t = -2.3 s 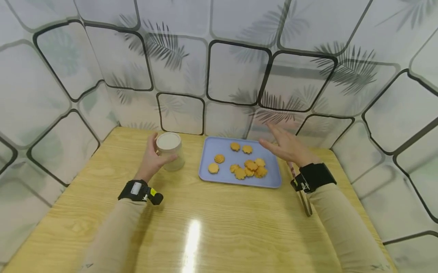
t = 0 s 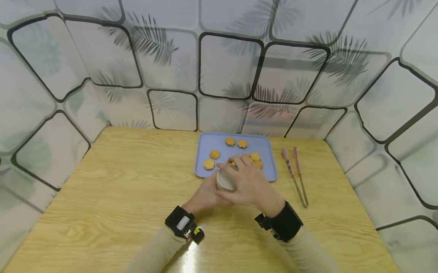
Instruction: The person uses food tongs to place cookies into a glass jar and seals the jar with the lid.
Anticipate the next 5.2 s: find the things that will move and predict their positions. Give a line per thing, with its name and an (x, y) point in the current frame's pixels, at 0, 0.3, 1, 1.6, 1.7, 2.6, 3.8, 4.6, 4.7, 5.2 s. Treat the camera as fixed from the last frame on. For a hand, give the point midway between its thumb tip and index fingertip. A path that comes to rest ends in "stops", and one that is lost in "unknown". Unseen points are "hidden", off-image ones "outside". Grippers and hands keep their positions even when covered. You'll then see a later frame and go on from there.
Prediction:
left hand: (232, 173) (229, 170) (233, 186) stops

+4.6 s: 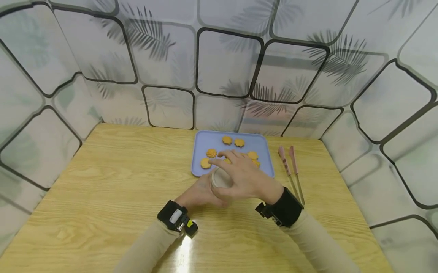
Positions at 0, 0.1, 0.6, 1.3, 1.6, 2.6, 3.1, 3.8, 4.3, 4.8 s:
round white jar lid: (222, 177) (222, 177) (222, 175) (221, 178) (222, 179) (221, 176) (222, 178) (229, 177) (260, 187) (272, 200)
right hand: (212, 176) (213, 171) (216, 175) (213, 180) (214, 184) (214, 174) (212, 180) (221, 179) (252, 186) (264, 198)

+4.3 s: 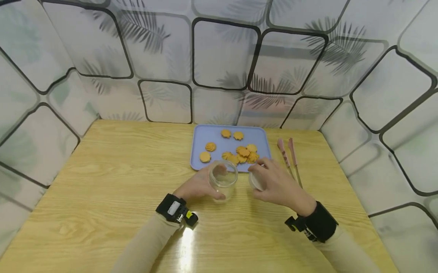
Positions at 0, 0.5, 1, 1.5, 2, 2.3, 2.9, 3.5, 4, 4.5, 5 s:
round white jar lid: (259, 180) (272, 192) (276, 196) stops
pink food tongs: (292, 166) (292, 166) (292, 166) (292, 166) (292, 166) (293, 166) (291, 166) (285, 157) (268, 162) stops
right hand: (250, 179) (263, 191) (266, 197) (267, 195) (290, 168) (293, 165) (292, 165) (287, 159) (274, 165) (271, 165) (271, 164)

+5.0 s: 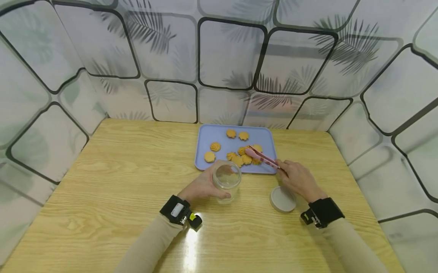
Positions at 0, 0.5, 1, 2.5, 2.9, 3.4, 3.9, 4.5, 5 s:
pink food tongs: (271, 162) (270, 165) (271, 169) (262, 183) (259, 184) (259, 184) (267, 173) (278, 170) (277, 170)
golden ridged cookie: (249, 150) (248, 151) (248, 152) (229, 165) (226, 167) (226, 178) hidden hidden hidden
right hand: (276, 165) (275, 168) (277, 173) (268, 185) (266, 188) (266, 188) (274, 179) (287, 176) (285, 175)

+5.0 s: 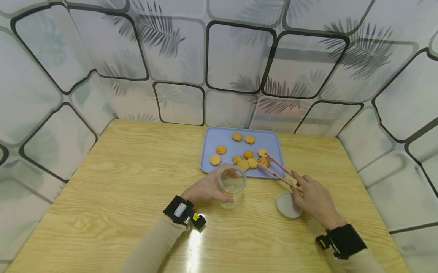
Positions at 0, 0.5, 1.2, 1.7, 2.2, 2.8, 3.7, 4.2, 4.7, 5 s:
pink food tongs: (283, 174) (286, 173) (286, 174) (280, 174) (275, 176) (263, 188) (262, 192) (264, 189) (286, 170) (285, 169)
golden ridged cookie: (264, 162) (267, 160) (265, 158) (259, 156) (248, 158) (230, 171) (228, 175) (231, 184) stops
right hand: (292, 180) (294, 179) (293, 180) (287, 181) (283, 185) (272, 196) (270, 198) (273, 194) (292, 178) (292, 175)

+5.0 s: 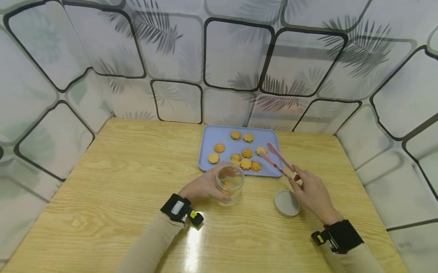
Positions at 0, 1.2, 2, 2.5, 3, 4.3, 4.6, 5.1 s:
pink food tongs: (283, 167) (280, 162) (281, 168) (278, 173) (275, 175) (262, 185) (263, 186) (260, 188)
pale flower-shaped cookie: (261, 150) (264, 149) (263, 152) (258, 156) (252, 156) (231, 164) (231, 166) (226, 179)
right hand: (290, 173) (286, 166) (287, 172) (285, 179) (282, 182) (270, 190) stops

